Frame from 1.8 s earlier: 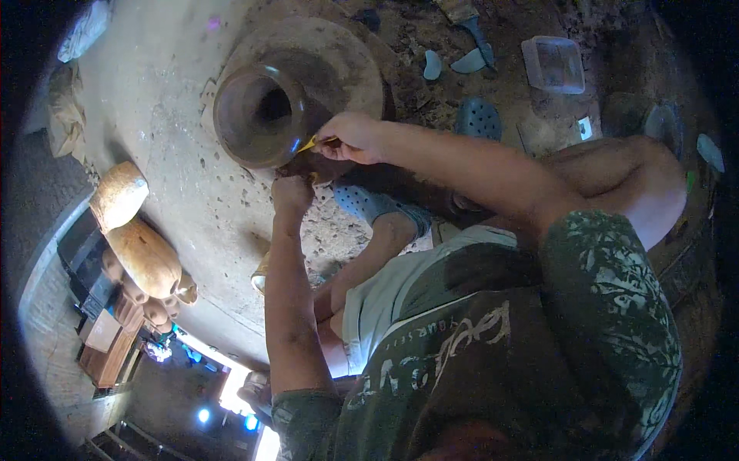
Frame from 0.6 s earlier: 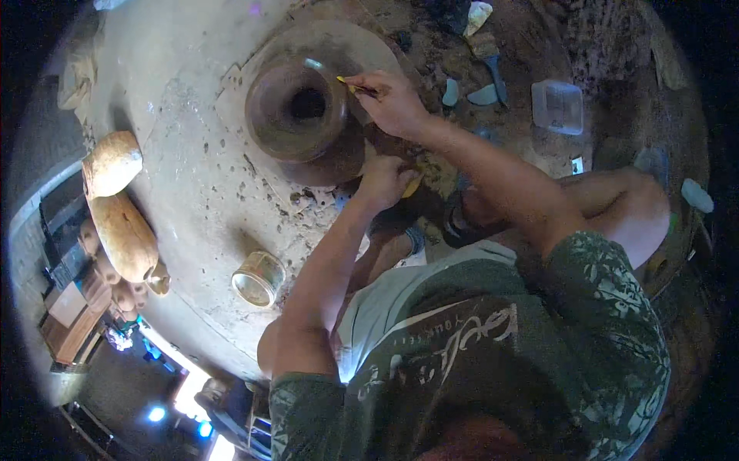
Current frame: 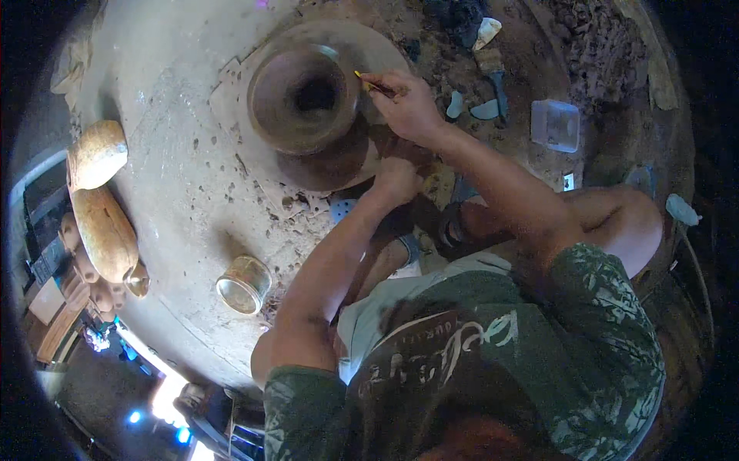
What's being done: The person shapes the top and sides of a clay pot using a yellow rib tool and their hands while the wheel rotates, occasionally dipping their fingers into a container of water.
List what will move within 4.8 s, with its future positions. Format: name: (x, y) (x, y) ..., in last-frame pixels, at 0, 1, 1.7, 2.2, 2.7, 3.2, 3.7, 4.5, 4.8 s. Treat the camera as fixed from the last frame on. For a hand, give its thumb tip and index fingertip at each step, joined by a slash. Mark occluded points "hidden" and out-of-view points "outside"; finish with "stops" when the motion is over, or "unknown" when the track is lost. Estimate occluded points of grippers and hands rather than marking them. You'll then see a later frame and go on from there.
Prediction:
round pottery wheel: (328, 106) (327, 108) (313, 112) (313, 112) (313, 112) (313, 112) (313, 112) (313, 112) (340, 98)
yellow oval rib tool: hidden (334, 191) (290, 221) (307, 163) (305, 166) (309, 165) (322, 163) (347, 179) (404, 144)
yellow angular scraper: (361, 77) (373, 92) (474, 121) stops
left hand: (415, 184)/(407, 179) (336, 193)/(335, 189) (304, 204)/(303, 187) (279, 156)/(286, 144) (277, 157)/(286, 146) (283, 156)/(290, 146) (297, 155)/(304, 145) (290, 158)/(290, 155) (263, 134)/(264, 134)
right hand: (374, 92)/(365, 77) (378, 106)/(374, 92) (379, 37)/(372, 47) (345, 41)/(337, 47) (345, 51)/(334, 63) (345, 57)/(332, 66) (346, 49)/(334, 59) (354, 200)/(353, 186) (402, 149)/(394, 140)

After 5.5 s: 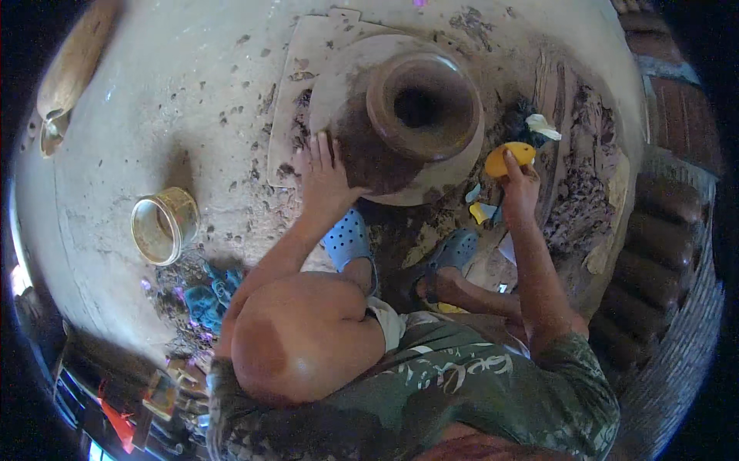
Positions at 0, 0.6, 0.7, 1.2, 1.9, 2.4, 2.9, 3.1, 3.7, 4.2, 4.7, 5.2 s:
round pottery wheel: (397, 121) (392, 128) (392, 128) (392, 128) (392, 128) (392, 128) (383, 115) (370, 111) (369, 114) (388, 121) stops
yellow oval rib tool: (508, 159) (468, 74) (471, 78) (467, 85) (484, 105) (540, 257) (514, 245) (518, 238) (530, 209) (542, 175) (442, 91) (405, 98)
left hand: (361, 183)/(330, 137) (383, 132)/(377, 93) (380, 112)/(380, 91) (388, 126)/(388, 95) (370, 146)/(357, 103) (345, 163)/(338, 115) (358, 202)/(351, 159) (347, 207)/(342, 163) (335, 182)/(320, 139) (331, 164)/(319, 119) (380, 218)/(366, 180) (343, 165)/(312, 134)
right hand: (509, 152)/(507, 152) (471, 78)/(454, 79) (466, 83)/(453, 80) (467, 98)/(457, 87) (483, 109)/(474, 93) (538, 261)/(541, 252) (517, 251)/(518, 244) (512, 238)/(511, 234) (507, 236)/(505, 235) (540, 182)/(539, 171) (439, 95)/(438, 92) (406, 108)/(406, 111)

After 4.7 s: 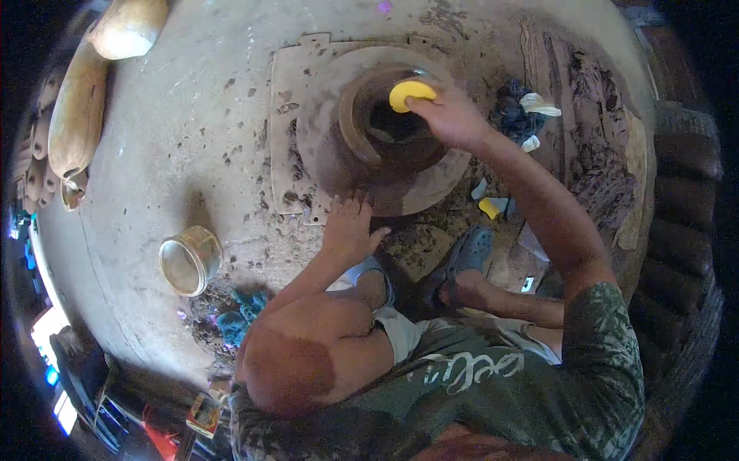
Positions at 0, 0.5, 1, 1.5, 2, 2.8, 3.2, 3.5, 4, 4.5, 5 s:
yellow oval rib tool: (412, 96) (385, 109) (383, 119) (380, 124) (388, 125) (379, 132) (376, 135) (379, 136) (375, 142) (376, 147) (378, 153)
left hand: (384, 230)/(364, 196) (339, 185)/(305, 161) (313, 168)/(309, 167) (370, 215)/(340, 172) (348, 180)/(328, 142) (380, 223)/(355, 178) (304, 131)/(288, 86) (377, 213)/(351, 166) (308, 127)/(288, 87) (310, 147)/(292, 95) (344, 183)/(327, 128)
right hand: (408, 101)/(411, 97) (388, 119)/(391, 121) (388, 128)/(385, 126) (391, 133)/(388, 133) (396, 133)/(387, 129) (396, 135)/(384, 134) (391, 140)/(381, 139) (393, 139)/(388, 138) (394, 148)/(386, 144) (394, 149)/(387, 147) (396, 153)/(387, 150)

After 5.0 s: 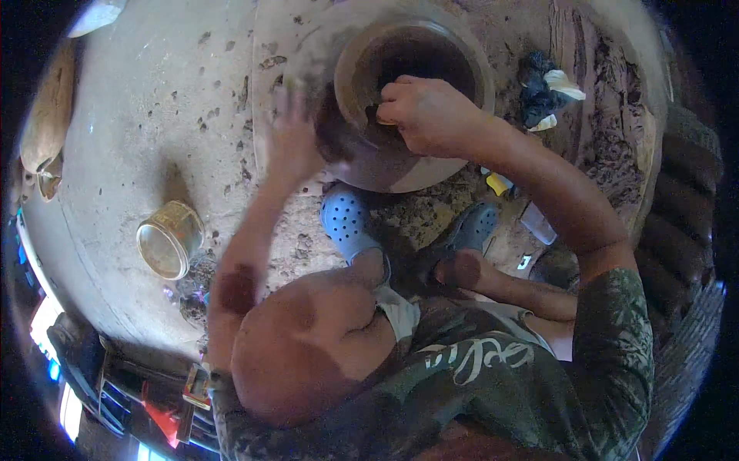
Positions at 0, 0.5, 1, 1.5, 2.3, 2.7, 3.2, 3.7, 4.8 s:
yellow oval rib tool: (383, 122) (390, 124) (387, 66) (361, 79) (372, 107) (371, 119) (373, 124) (383, 130) (380, 110)
left hand: (338, 150)/(320, 87) (329, 135)/(311, 87) (388, 209)/(372, 161) (301, 136)/(275, 129) (320, 145)/(305, 141) (315, 136)/(283, 128) (308, 119)/(268, 102) (322, 121)/(310, 74) (295, 85)/(278, 38)
right hand: (405, 124)/(395, 120) (411, 134)/(401, 125) (388, 78)/(393, 69) (377, 89)/(372, 86) (391, 111)/(378, 104) (405, 118)/(386, 111) (407, 129)/(387, 121) (416, 132)/(391, 125) (408, 115)/(384, 105)

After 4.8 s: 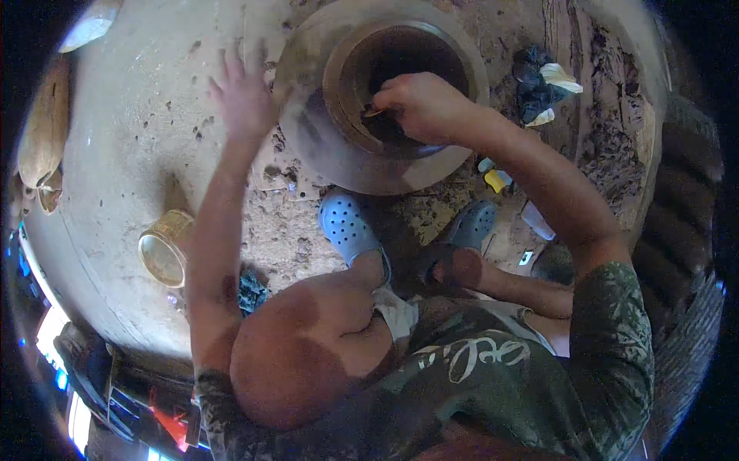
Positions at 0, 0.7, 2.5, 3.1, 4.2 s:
yellow oval rib tool: (373, 113) (383, 121) (404, 133) (416, 128) (395, 50)
left hand: (288, 89)/(267, 43) (288, 103)/(253, 53) (347, 174)/(315, 111) (326, 152)/(303, 94) (309, 94)/(321, 71)
right hand: (402, 117)/(377, 107) (409, 119)/(387, 115) (425, 127)/(406, 125) (432, 118)/(420, 120) (398, 67)/(401, 50)

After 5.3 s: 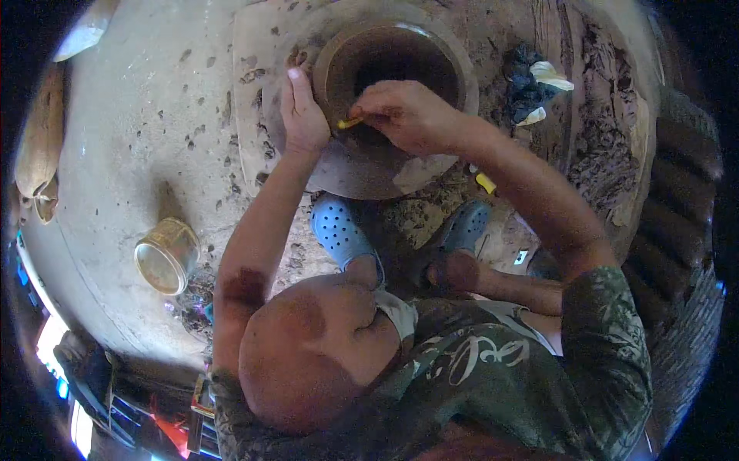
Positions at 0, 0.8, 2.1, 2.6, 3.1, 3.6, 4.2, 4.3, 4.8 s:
yellow oval rib tool: (350, 121) (382, 118) (362, 94) (383, 142) (349, 124) (500, 34) (447, 34) (375, 54) (350, 115)
left hand: (288, 67)/(308, 52) (263, 74)/(292, 58) (262, 90)/(281, 65) (259, 75)/(280, 56) (276, 84)/(303, 61) (263, 95)/(279, 67) (263, 86)/(278, 62) (272, 93)/(286, 66) (283, 63)/(300, 46)
right hand: (370, 120)/(353, 115) (396, 106)/(378, 101) (386, 101)/(365, 97) (404, 125)/(381, 129) (373, 122)/(352, 117) (485, 51)/(482, 40) (442, 58)/(439, 46) (391, 67)/(389, 53) (377, 114)/(363, 112)

